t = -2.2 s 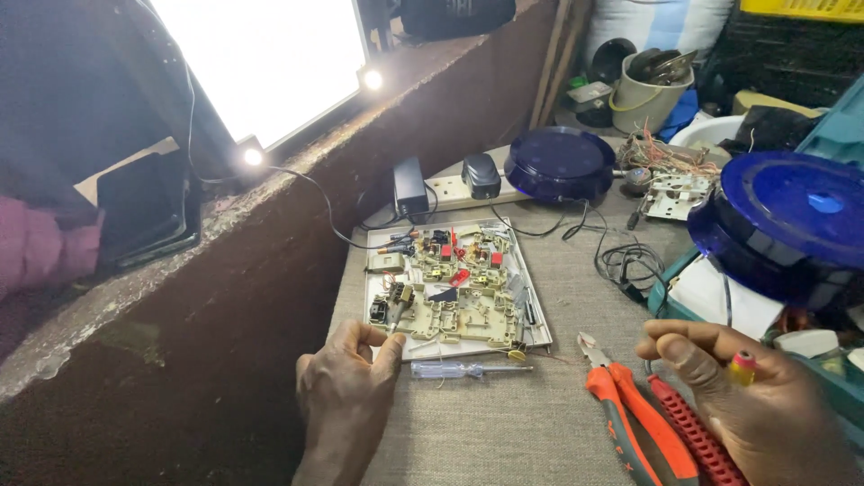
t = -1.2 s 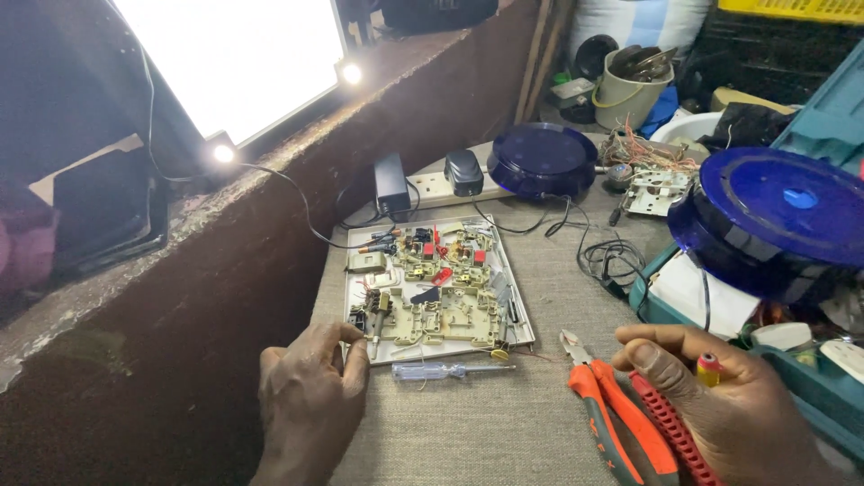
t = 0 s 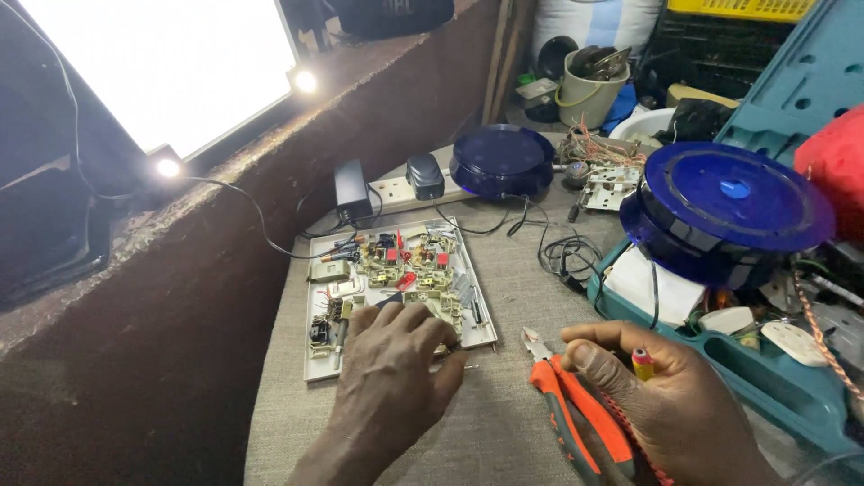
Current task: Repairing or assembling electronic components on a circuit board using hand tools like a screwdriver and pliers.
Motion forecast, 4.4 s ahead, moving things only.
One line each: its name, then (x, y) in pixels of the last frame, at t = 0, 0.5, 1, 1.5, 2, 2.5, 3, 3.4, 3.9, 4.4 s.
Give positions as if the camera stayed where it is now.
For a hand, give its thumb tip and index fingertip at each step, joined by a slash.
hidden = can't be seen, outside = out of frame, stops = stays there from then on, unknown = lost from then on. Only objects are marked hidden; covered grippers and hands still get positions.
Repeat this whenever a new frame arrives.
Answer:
potentiometer with yellow disc: (460, 355) (459, 370) (487, 393) (481, 389) (527, 373) (539, 342) (534, 344) (528, 347) (538, 341) (544, 334)
red ribbed test probe with yellow tip: (630, 412) (618, 384) (576, 431) (606, 437) (603, 402) (619, 382) (618, 384) (610, 387) (616, 383) (618, 374)
left hand: (473, 355)/(455, 348) (451, 385)/(449, 374) (466, 398)/(471, 384) (457, 388)/(468, 381) (498, 360)/(520, 354) (508, 368)/(501, 361) (515, 380)/(495, 365) (503, 371)/(491, 378) (506, 388)/(491, 390) (507, 383)/(503, 377)
right hand: (567, 353)/(558, 348) (547, 374)/(539, 352) (519, 425)/(516, 413) (544, 424)/(525, 424) (541, 398)/(533, 377) (542, 373)/(544, 365) (539, 378)/(545, 370) (532, 384)/(542, 374) (550, 373)/(550, 363) (555, 361)/(554, 354)

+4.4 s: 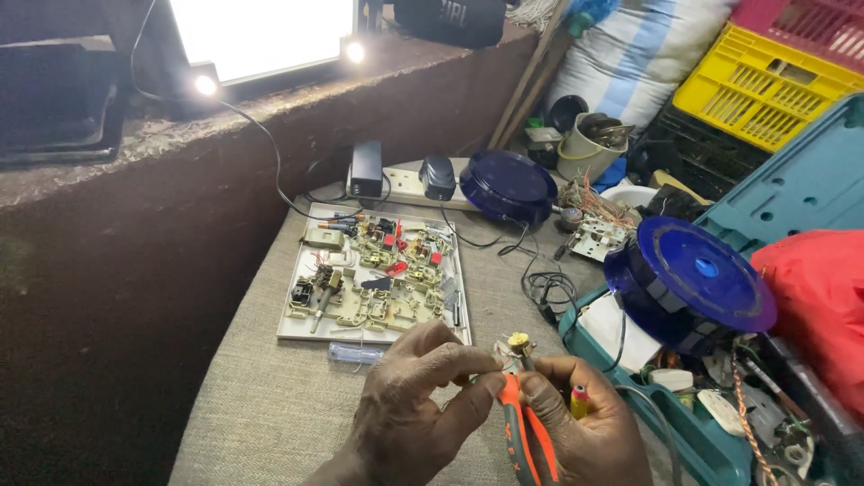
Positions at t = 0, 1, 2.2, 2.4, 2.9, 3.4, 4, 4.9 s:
potentiometer with yellow disc: (521, 350) (527, 355) (520, 357) (518, 357) (503, 362) (488, 350) stops
left hand: (497, 379)/(493, 373) (473, 367)/(476, 347) (491, 380)/(487, 386) (482, 373)/(476, 379) (481, 364)/(496, 335) (476, 363)/(487, 347) (474, 361)/(481, 338) (474, 361)/(481, 340)
right hand: (527, 376)/(524, 371) (533, 373)/(516, 363) (533, 374)/(506, 369) (530, 373)/(503, 374) (522, 384)/(499, 393) (529, 385)/(516, 374) (535, 377)/(512, 401) (526, 386)/(521, 385)

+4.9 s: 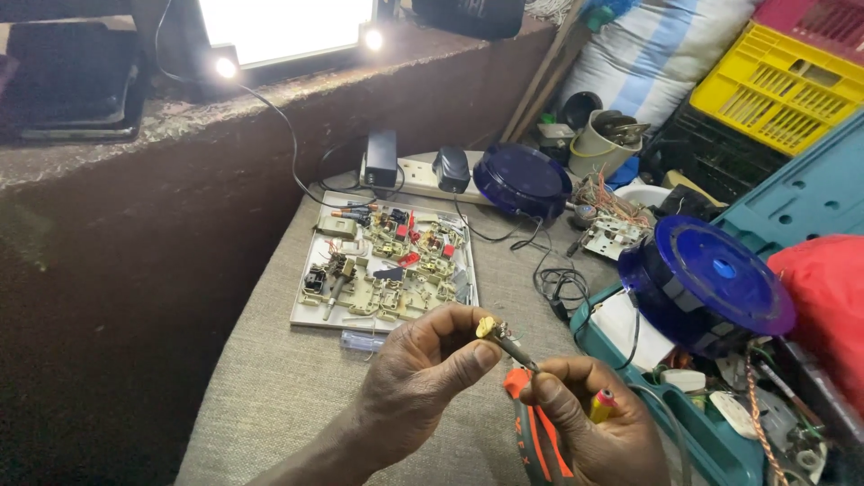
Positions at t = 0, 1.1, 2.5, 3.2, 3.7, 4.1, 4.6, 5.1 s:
right hand: (542, 378)/(536, 378) (540, 380)/(532, 382) (541, 382)/(538, 377) (543, 378)/(535, 386) (555, 375)/(527, 403) (556, 370)/(531, 402) (528, 388)/(545, 382) (551, 376)/(520, 382)

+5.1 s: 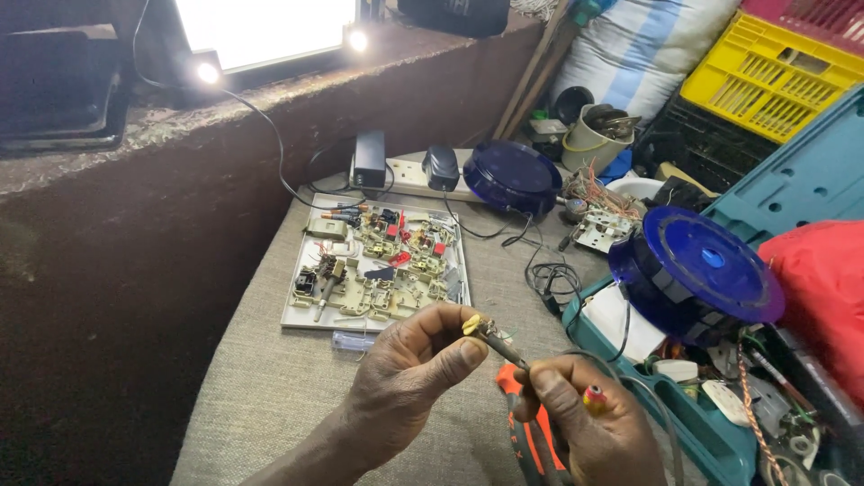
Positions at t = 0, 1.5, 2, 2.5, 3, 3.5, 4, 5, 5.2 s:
potentiometer with yellow disc: (487, 335) (495, 344) (524, 369) (511, 355) (505, 357) (483, 334) (478, 333) stops
red ribbed test probe with yellow tip: (591, 398) (575, 398) (547, 402) (540, 409) (538, 410) (547, 413) (556, 411) stops
left hand: (480, 347)/(486, 329) (488, 362)/(492, 330) (513, 392)/(518, 353) (508, 374)/(500, 368) (505, 375)/(490, 366) (491, 349)/(478, 359) (491, 347)/(471, 363) (485, 343)/(489, 349) (485, 343)/(487, 352)
right hand: (542, 370)/(511, 378) (525, 374)/(509, 383) (503, 383)/(480, 361) (494, 381)/(480, 421) (492, 389)/(479, 422) (500, 386)/(480, 404) (488, 405)/(497, 392) (499, 391)/(500, 380) (511, 378)/(491, 393)

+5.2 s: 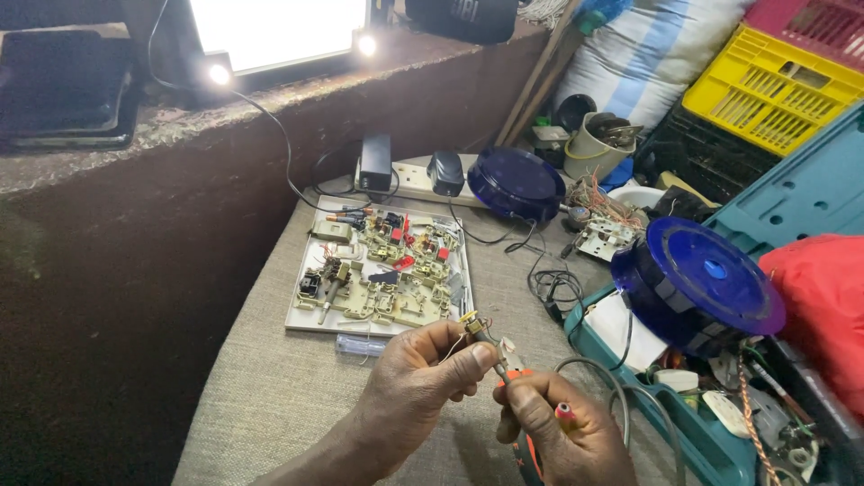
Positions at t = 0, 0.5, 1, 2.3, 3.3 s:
potentiometer with yellow disc: (481, 336) (481, 336) (482, 340) (475, 331) (417, 285)
left hand: (492, 352)/(493, 360) (491, 352)/(490, 361) (498, 359)/(490, 365) (487, 354)/(477, 346) (426, 302)/(418, 300)
right hand: (516, 387)/(495, 401) (521, 386)/(498, 403) (509, 392)/(499, 400) (507, 395)/(499, 384) (513, 388)/(504, 385)

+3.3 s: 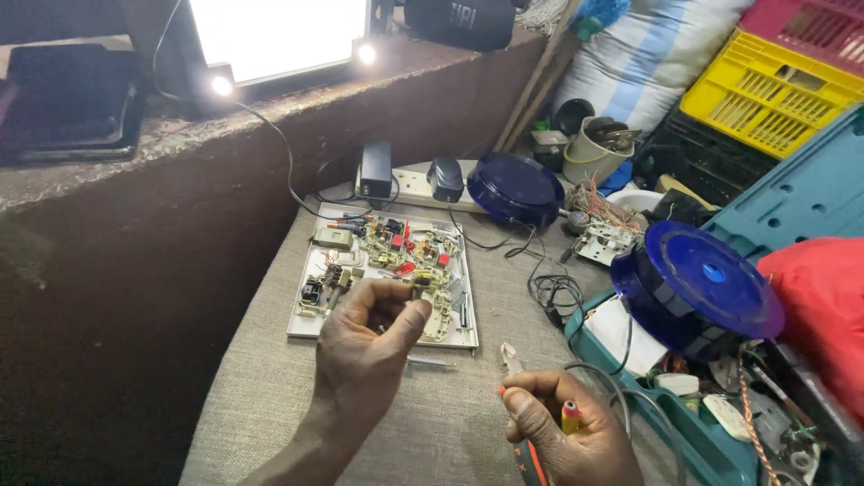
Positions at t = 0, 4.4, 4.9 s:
potentiometer with yellow disc: (417, 292) (408, 313) (408, 313)
red ribbed test probe with yellow tip: (570, 416) (584, 474) (584, 474)

